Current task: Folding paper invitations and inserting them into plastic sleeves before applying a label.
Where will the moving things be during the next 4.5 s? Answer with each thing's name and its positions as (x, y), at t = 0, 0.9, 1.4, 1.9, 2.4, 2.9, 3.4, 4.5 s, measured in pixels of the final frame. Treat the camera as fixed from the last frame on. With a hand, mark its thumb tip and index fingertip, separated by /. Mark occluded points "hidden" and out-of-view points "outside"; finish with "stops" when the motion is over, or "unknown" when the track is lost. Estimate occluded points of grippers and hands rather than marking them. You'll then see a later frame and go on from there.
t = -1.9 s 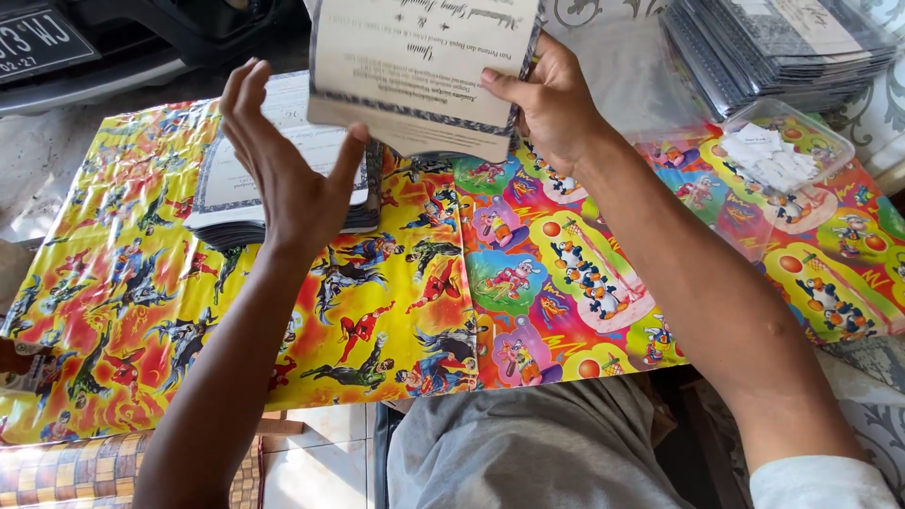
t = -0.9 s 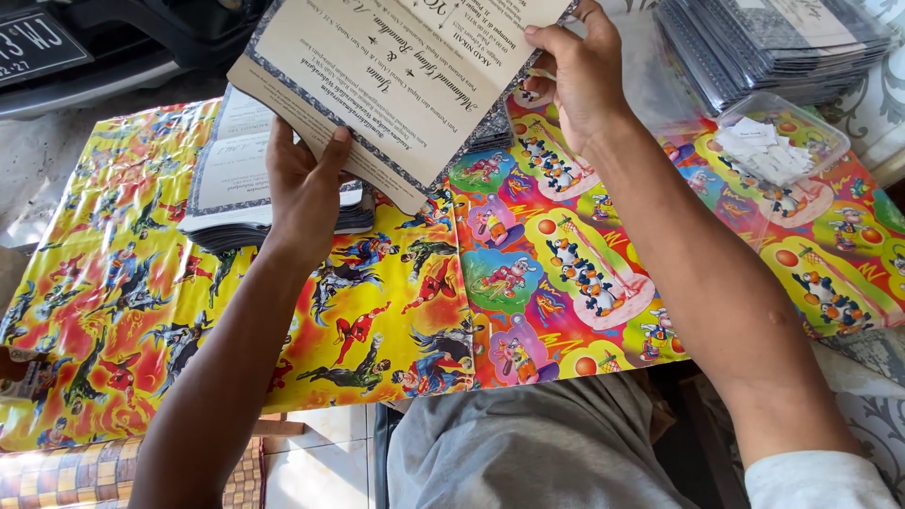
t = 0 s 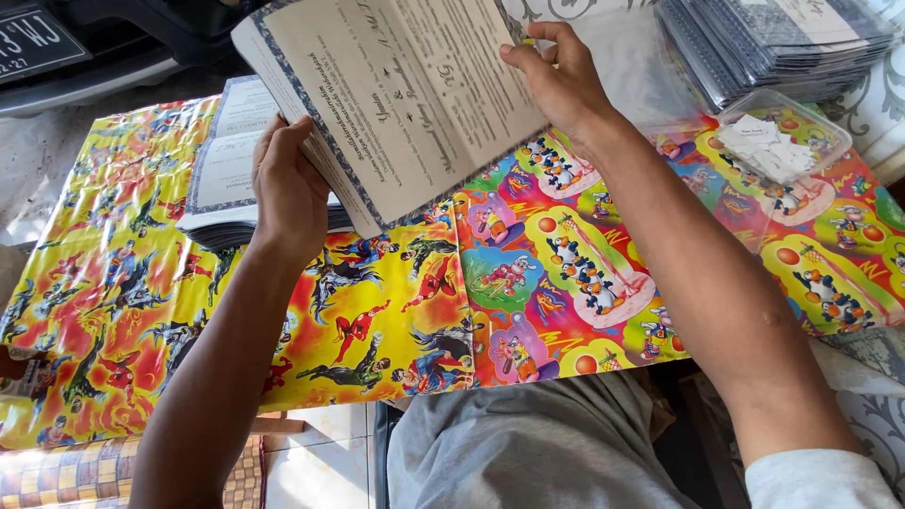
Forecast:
cream and navy paper invitation: (403, 92) (443, 178) (451, 102) (404, 129) (440, 152) (453, 167) (454, 172) (458, 132)
left hand: (305, 124)/(306, 127) (329, 121)/(396, 144) (325, 120)/(302, 79) (346, 153)/(332, 104) (390, 178)/(383, 126) (409, 181)/(394, 123) (401, 187)/(399, 133) (395, 183)/(406, 135)
right hand: (509, 48)/(522, 35) (454, 79)/(464, 89) (526, 0)/(533, 24) (496, 46)/(491, 56) (569, 41)/(568, 23) (596, 140)/(600, 86) (597, 140)/(600, 117) (563, 134)/(515, 74)

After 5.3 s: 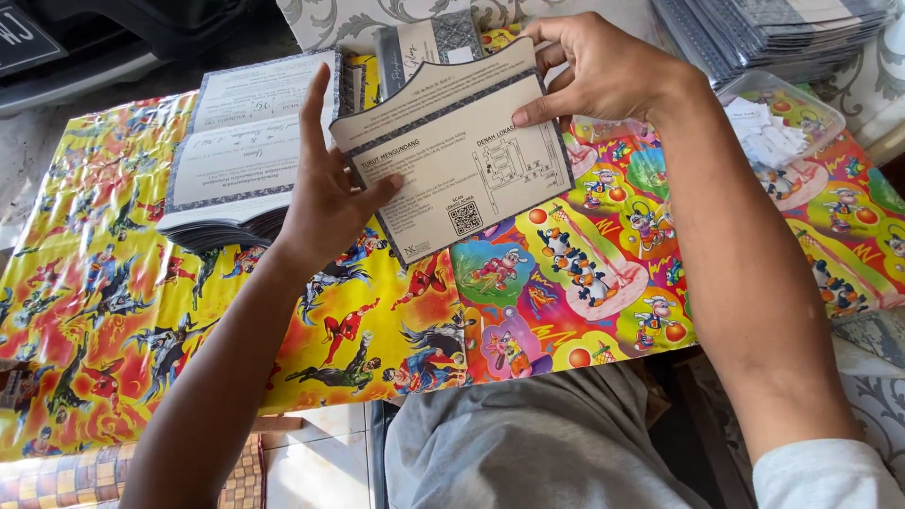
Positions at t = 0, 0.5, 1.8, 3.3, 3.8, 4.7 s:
cream and navy paper invitation: (455, 153) (469, 168) (463, 170) (462, 177) (463, 179) (453, 178)
left hand: (400, 180)/(326, 79) (427, 239)/(417, 162) (416, 235)/(410, 170) stops
right hand: (519, 128)/(498, 59) (519, 147)/(531, 78) (401, 253)/(456, 246) (489, 228)/(515, 219) (563, 204)/(600, 177) (408, 254)/(473, 234)

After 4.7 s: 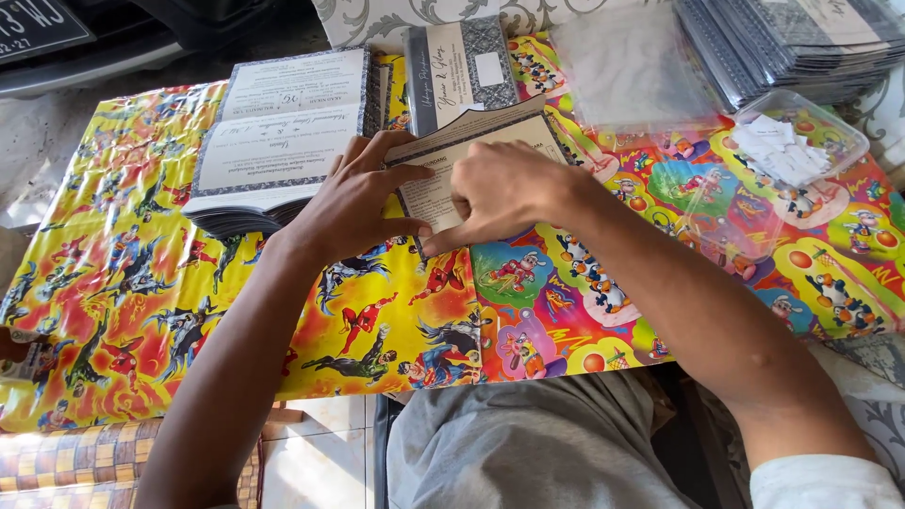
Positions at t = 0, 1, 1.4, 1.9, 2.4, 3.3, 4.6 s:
cream and navy paper invitation: (478, 177) (480, 178) (480, 180) (482, 180) (500, 192) (516, 225) (512, 226)
left hand: (433, 234)/(434, 173) (432, 234)/(437, 174) (432, 235)/(437, 175) (432, 236)/(436, 176) (443, 244)/(443, 170) (429, 216)/(426, 200) (434, 208)/(429, 203)
right hand: (430, 249)/(494, 233) (444, 246)/(494, 236) (494, 233)/(536, 228) (569, 205)/(609, 184) (523, 118)/(535, 110) (490, 180)/(458, 181) (477, 183)/(458, 192)

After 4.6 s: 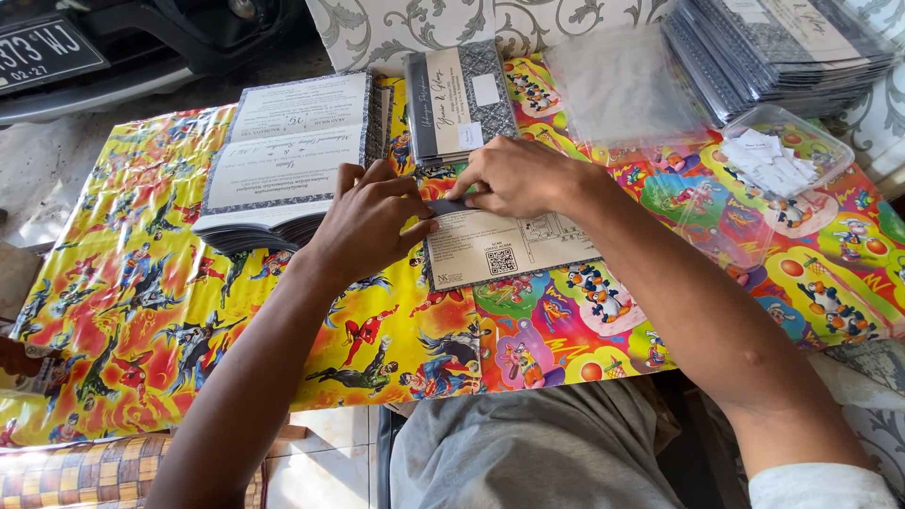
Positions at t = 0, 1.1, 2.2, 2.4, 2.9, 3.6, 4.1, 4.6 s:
left hand: (434, 222)/(429, 217) (437, 229)/(427, 213) (435, 224)/(432, 216) (438, 223)/(431, 217) (448, 218)/(428, 217) (447, 215)/(428, 219) (450, 222)/(430, 212) (444, 218)/(439, 200)
right hand: (474, 197)/(457, 206) (579, 182)/(569, 178) (459, 200)/(440, 200) (460, 202)/(435, 208) (479, 198)/(458, 210) (519, 191)/(510, 199) (584, 196)/(578, 185) (544, 201)/(556, 185)

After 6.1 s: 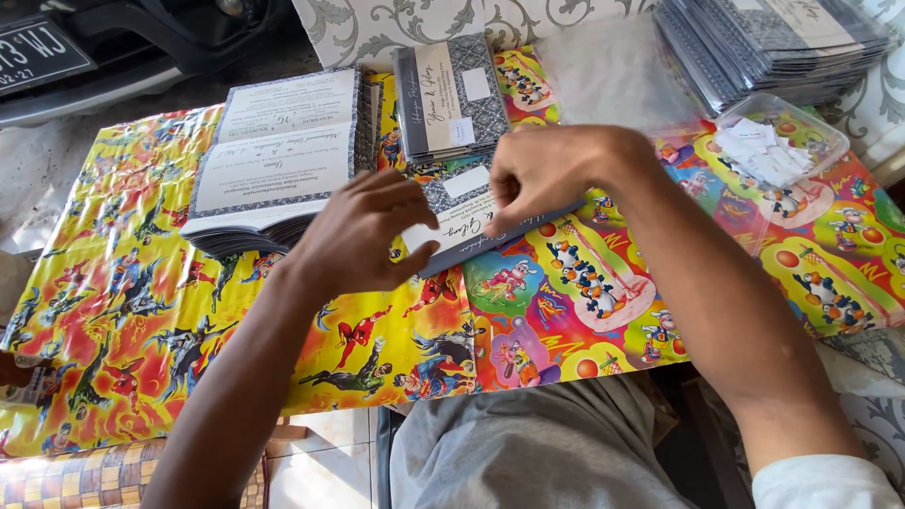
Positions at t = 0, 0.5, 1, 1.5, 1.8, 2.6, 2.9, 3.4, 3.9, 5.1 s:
cream and navy paper invitation: (484, 209) (482, 211) (486, 212) (487, 213) (487, 212) (499, 238) (497, 237) (501, 234) stops
left hand: (441, 247)/(434, 231) (416, 262)/(419, 214) (419, 266)/(419, 215) (425, 266)/(419, 215) (425, 266)/(417, 215) (420, 275)/(425, 223) (424, 272)/(419, 221) (430, 269)/(417, 221) (432, 270)/(413, 226) (424, 275)/(419, 222)
right hand: (484, 235)/(531, 225) (424, 274)/(482, 261) (424, 268)/(480, 251) (495, 243)/(527, 233) (540, 227)/(564, 217) (448, 193)/(440, 186) (438, 206)/(425, 198) (432, 205)/(420, 203) (483, 179)/(466, 198) (607, 135)/(555, 174)

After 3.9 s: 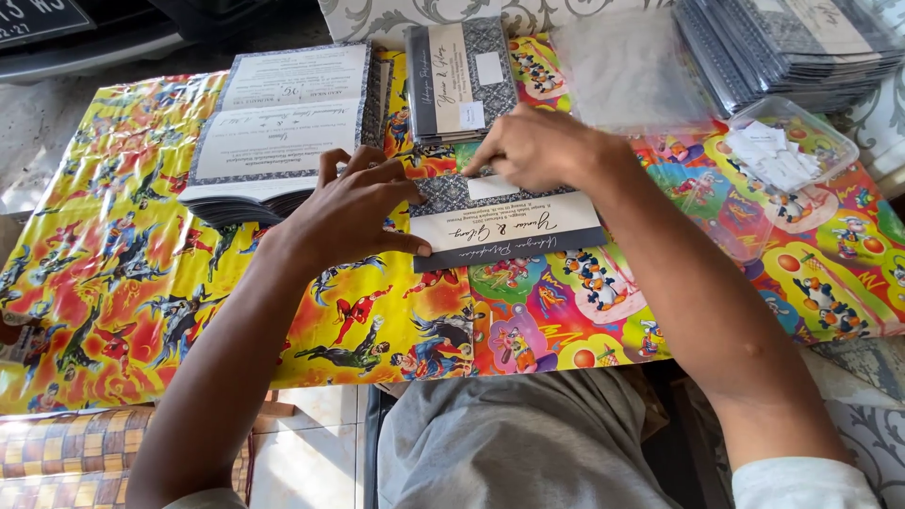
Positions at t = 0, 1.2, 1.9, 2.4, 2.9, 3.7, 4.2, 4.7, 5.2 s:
cream and navy paper invitation: (505, 216) (513, 215) (511, 215) (506, 214) (417, 176) (317, 172) (319, 183) stops
clear plastic sleeve: hidden hidden hidden hidden hidden (622, 75) (565, 67) (477, 80) (490, 87)
left hand: (435, 252)/(418, 207) (427, 257)/(424, 204) (426, 258)/(426, 203) (440, 251)/(415, 199) (389, 153)/(383, 125) (293, 143)/(261, 100) (378, 132)/(341, 70) (460, 193)/(409, 90) (407, 135)/(394, 84)
right hand: (492, 164)/(472, 182) (622, 126)/(565, 163) (607, 146)/(567, 165) (559, 220)/(558, 151) (483, 82)/(485, 40) (623, 141)/(625, 124) (567, 58)/(547, 50) (495, 119)/(497, 68) (533, 59)/(548, 16)

